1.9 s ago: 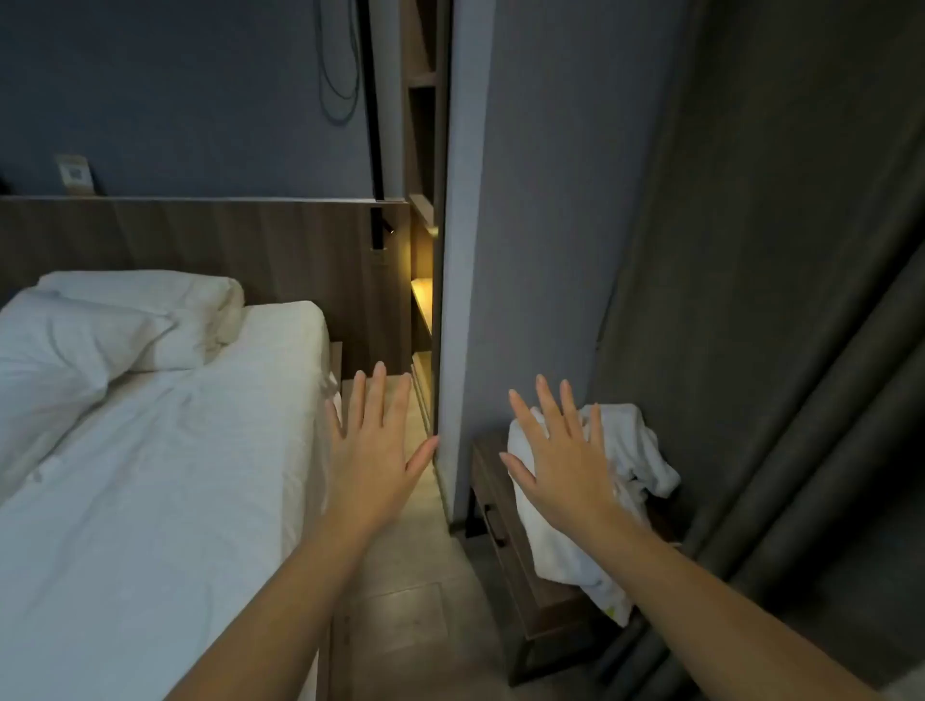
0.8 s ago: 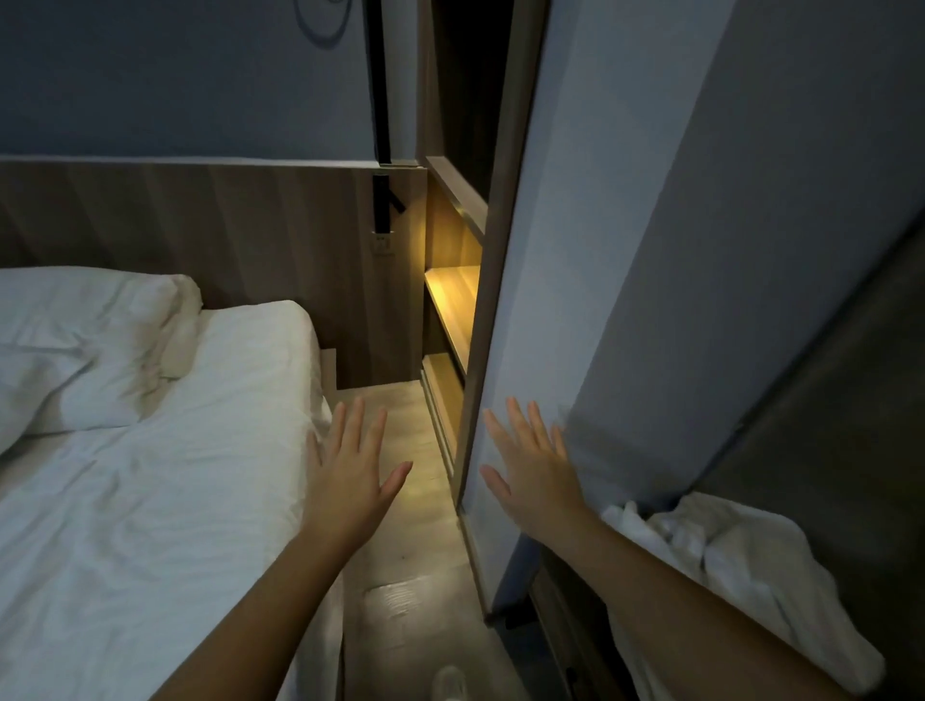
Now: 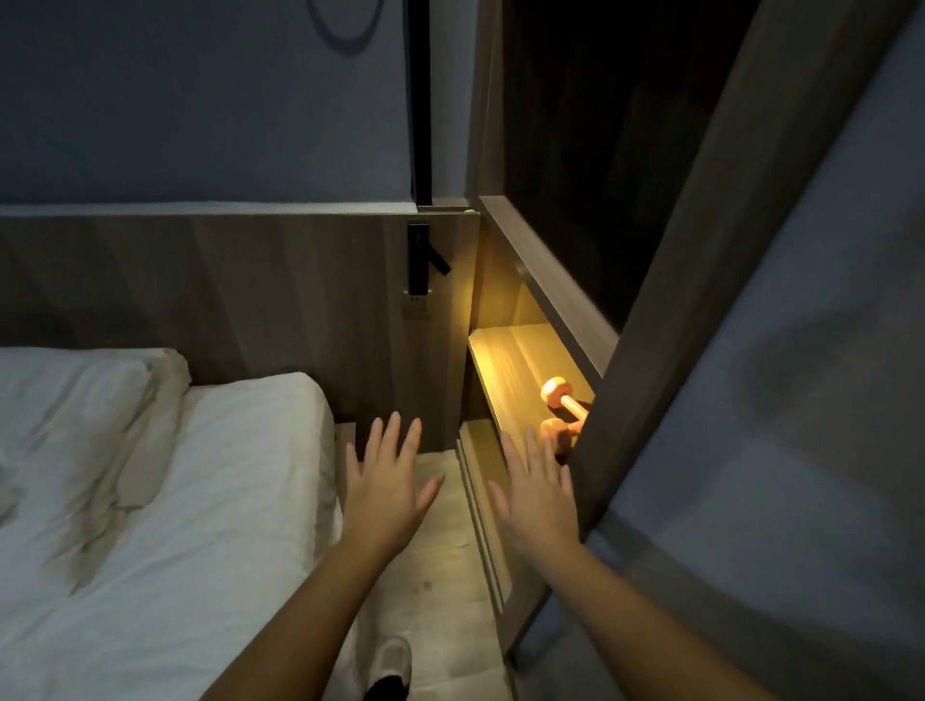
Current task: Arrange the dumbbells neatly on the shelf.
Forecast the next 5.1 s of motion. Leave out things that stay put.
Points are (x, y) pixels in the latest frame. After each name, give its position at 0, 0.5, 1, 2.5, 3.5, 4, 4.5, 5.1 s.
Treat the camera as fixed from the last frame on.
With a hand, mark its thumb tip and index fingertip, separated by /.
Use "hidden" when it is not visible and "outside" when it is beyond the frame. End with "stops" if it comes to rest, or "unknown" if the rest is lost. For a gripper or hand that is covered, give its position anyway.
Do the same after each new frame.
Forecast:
pink dumbbell: (574, 406) (574, 406) (574, 406) (581, 413) (557, 393) (550, 390) (558, 398) (527, 343)
pink dumbbell: (569, 431) (569, 431) (569, 431) (572, 422) (573, 423) (570, 423) (581, 433) (554, 385)
left hand: (440, 467)/(414, 417) (467, 356)/(466, 324) (508, 345)/(518, 322) (550, 405)/(586, 399) (520, 413)/(544, 401) (520, 413)/(541, 400) (557, 397)/(555, 395) (524, 347)/(520, 345)
right hand: (490, 477)/(508, 424) (503, 397)/(527, 368) (528, 389)/(542, 392) (547, 433)/(570, 431) (539, 436)/(570, 431) (537, 437)/(566, 430) (574, 430)/(576, 439) (547, 386)/(550, 387)

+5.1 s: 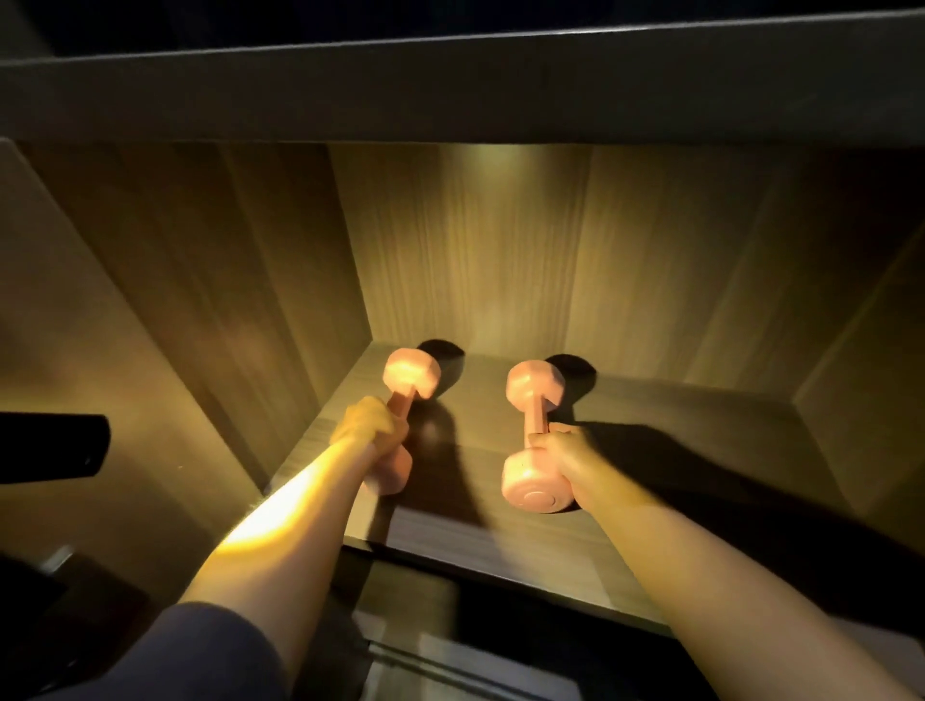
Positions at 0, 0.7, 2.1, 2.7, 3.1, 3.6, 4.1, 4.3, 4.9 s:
pink dumbbell: (397, 409) (403, 412) (366, 358) (374, 359) (367, 358) stops
pink dumbbell: (536, 425) (501, 416) (451, 386) (450, 384) (447, 382) (422, 367) (409, 360) stops
left hand: (403, 420)/(385, 424) (409, 445)/(374, 421) (376, 393)/(321, 364) (377, 397)/(337, 363) (373, 391)/(324, 368) (344, 403)/(315, 368) (341, 402)/(313, 370) (345, 403)/(315, 373) (348, 419)/(311, 388)
right hand: (525, 439)/(526, 436) (478, 487)/(478, 446) (439, 452)/(431, 402) (438, 453)/(433, 403) (435, 448)/(429, 398) (410, 428)/(405, 379) (386, 416)/(387, 373) (386, 418)/(388, 365) (389, 414)/(396, 364)

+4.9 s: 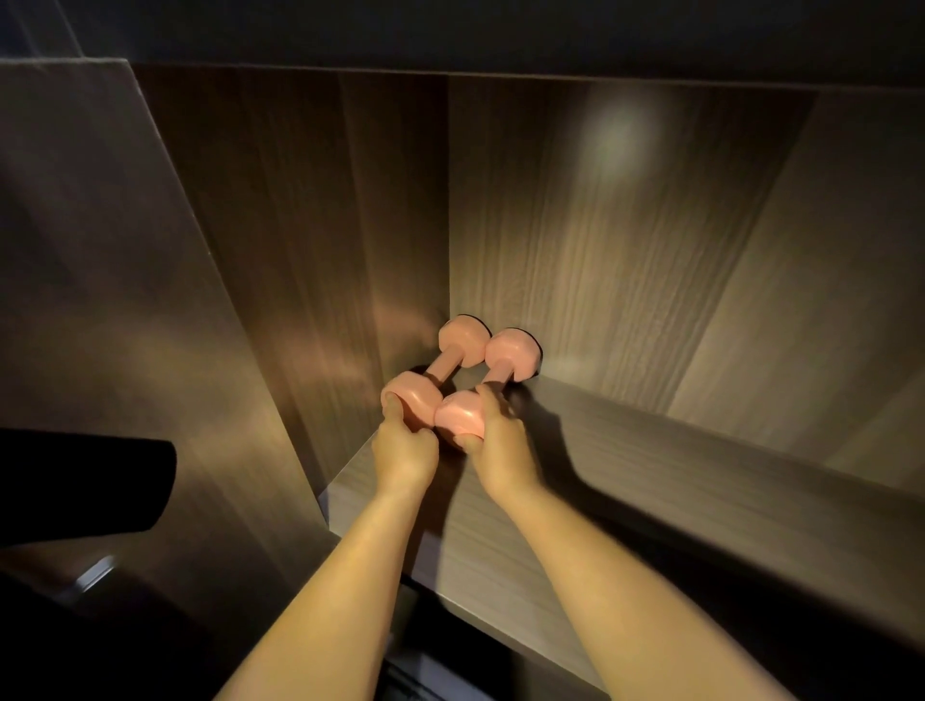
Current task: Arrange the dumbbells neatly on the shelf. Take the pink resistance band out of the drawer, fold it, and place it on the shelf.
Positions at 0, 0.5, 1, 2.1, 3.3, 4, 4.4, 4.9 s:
left hand: (419, 434)/(385, 391) (423, 439)/(395, 395) (405, 455)/(400, 380) outside unknown
right hand: (464, 437)/(479, 381) (472, 441)/(494, 376) (510, 443)/(467, 382) outside unknown

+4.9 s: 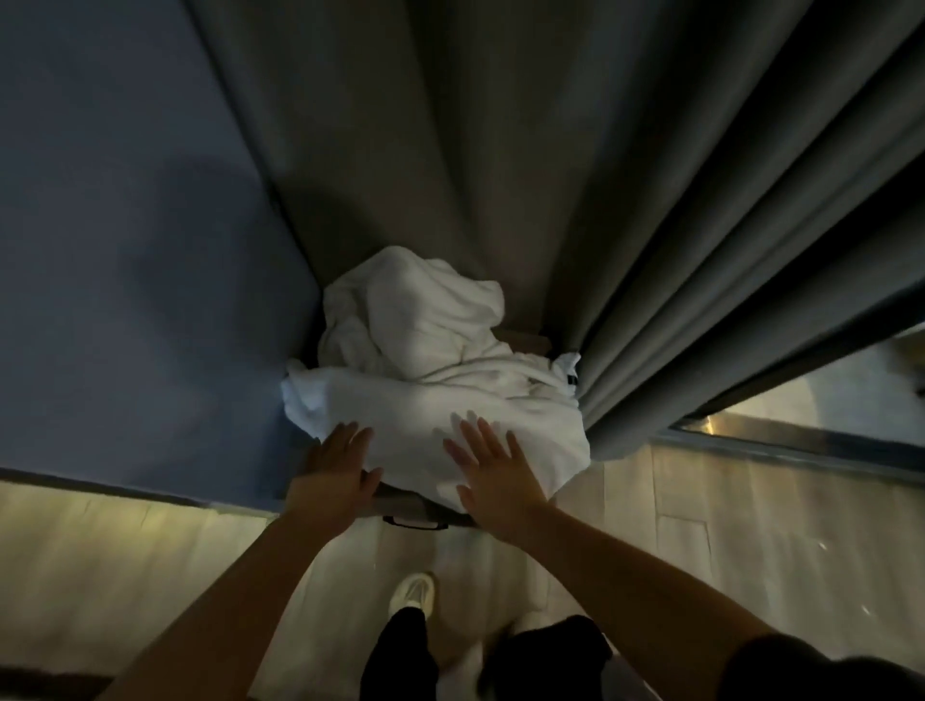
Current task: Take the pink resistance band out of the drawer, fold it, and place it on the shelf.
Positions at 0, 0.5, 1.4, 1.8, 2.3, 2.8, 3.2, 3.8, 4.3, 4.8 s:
wooden drawer with black handle: (416, 520) (416, 520) (411, 515) (405, 534) (391, 609) (386, 626) (380, 643) (372, 667) (385, 659) (385, 659)
pink resistance band: hidden hidden hidden hidden (462, 638) (462, 638) (462, 638) (462, 638) (434, 630) (425, 618)
pink resistance band: hidden hidden hidden hidden (456, 583) (456, 583) (456, 583) (456, 583) (437, 597) (427, 586)
left hand: (378, 464)/(368, 428) (443, 581)/(410, 546) (440, 547)/(425, 512) (432, 563)/(419, 527) (394, 640)/(388, 617) (413, 622)/(400, 615) (407, 641)/(402, 634) (398, 658)/(393, 661) (403, 584)/(396, 585) (399, 574)/(404, 574)
right hand: (457, 484)/(445, 431) (503, 529)/(471, 492) (463, 516)/(439, 494) (464, 519)/(436, 496) (459, 537)/(428, 510) (465, 587)/(442, 570) (480, 607)/(456, 582) (476, 630)/(458, 611) (435, 579)/(431, 563) (420, 572)/(418, 569)

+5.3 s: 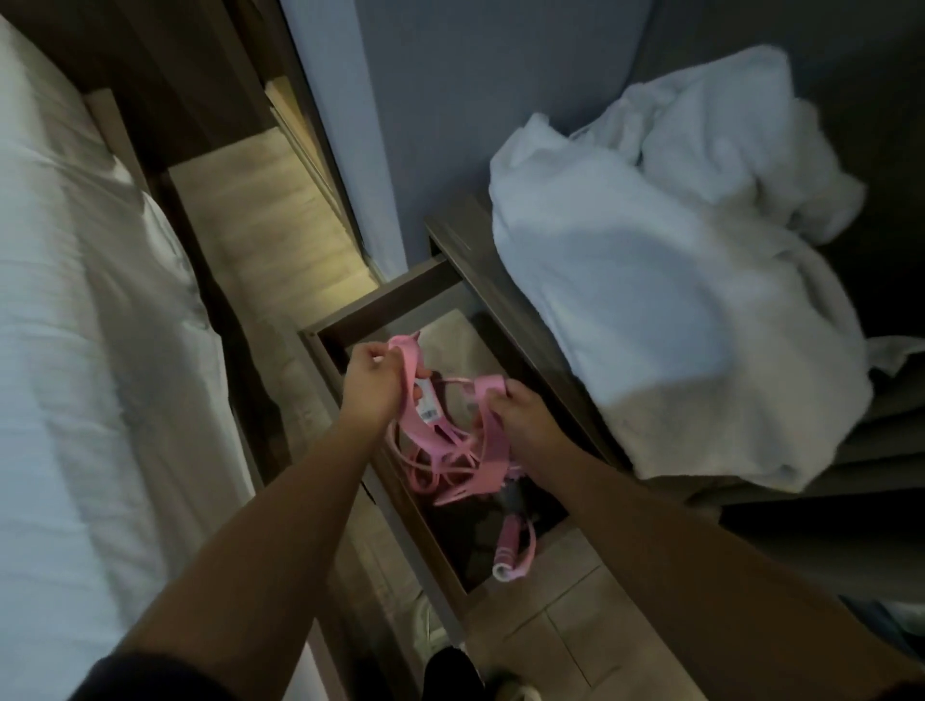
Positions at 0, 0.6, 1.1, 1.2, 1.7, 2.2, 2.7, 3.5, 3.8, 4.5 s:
pink resistance band: (406, 361) (307, 213) hidden hidden hidden hidden outside outside outside outside
pink resistance band: (491, 405) (542, 357) (460, 96) outside outside outside outside outside outside outside
left hand: (391, 349)/(393, 352) (373, 251)/(384, 260) (200, 167)/(278, 205) (173, 129)/(237, 154) outside outside outside outside outside outside
right hand: (487, 397)/(474, 398) (518, 344)/(493, 346) (449, 198)/(417, 220) (400, 120)/(366, 151) outside outside outside outside outside outside

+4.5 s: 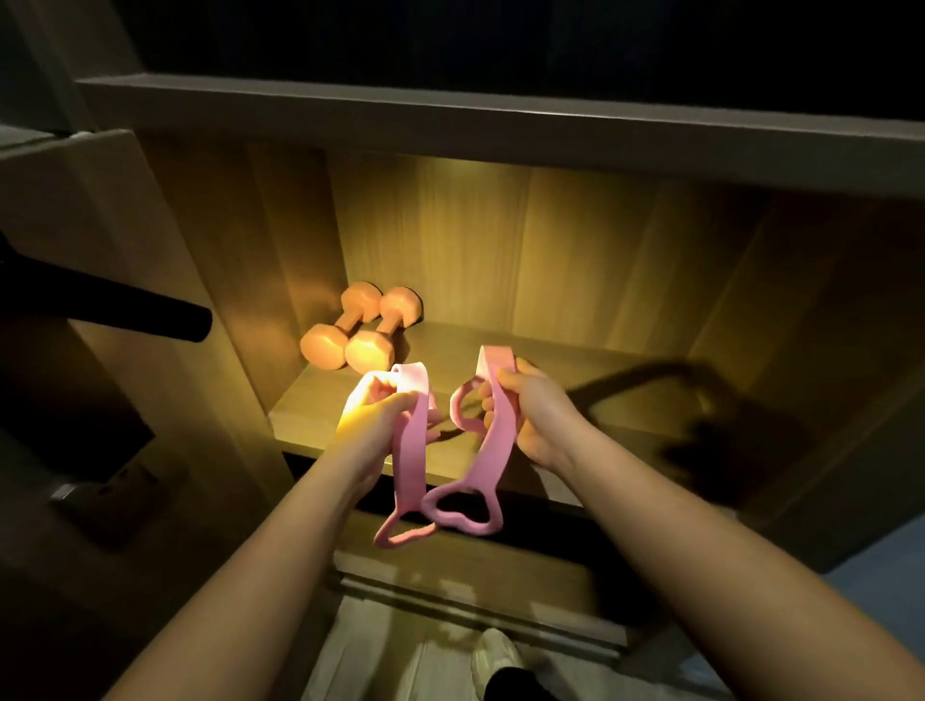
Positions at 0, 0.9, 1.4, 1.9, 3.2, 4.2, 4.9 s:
pink resistance band: (412, 405) (420, 387) (417, 393) (418, 382) (407, 378) (408, 377) (416, 387)
pink resistance band: (500, 390) (476, 401) (472, 415) (479, 414) (470, 409) (470, 402) (421, 385)
left hand: (421, 394)/(407, 379) (429, 346)/(417, 356) (424, 413)/(406, 399) (415, 389)/(403, 383) (327, 382)/(342, 364) (462, 436)/(453, 426) (367, 409)/(377, 397)
right hand: (499, 378)/(490, 376) (472, 392)/(480, 376) (465, 386)/(466, 377) (460, 365)/(452, 350) (488, 368)/(480, 367) (508, 370)/(483, 339) (506, 381)/(495, 365)

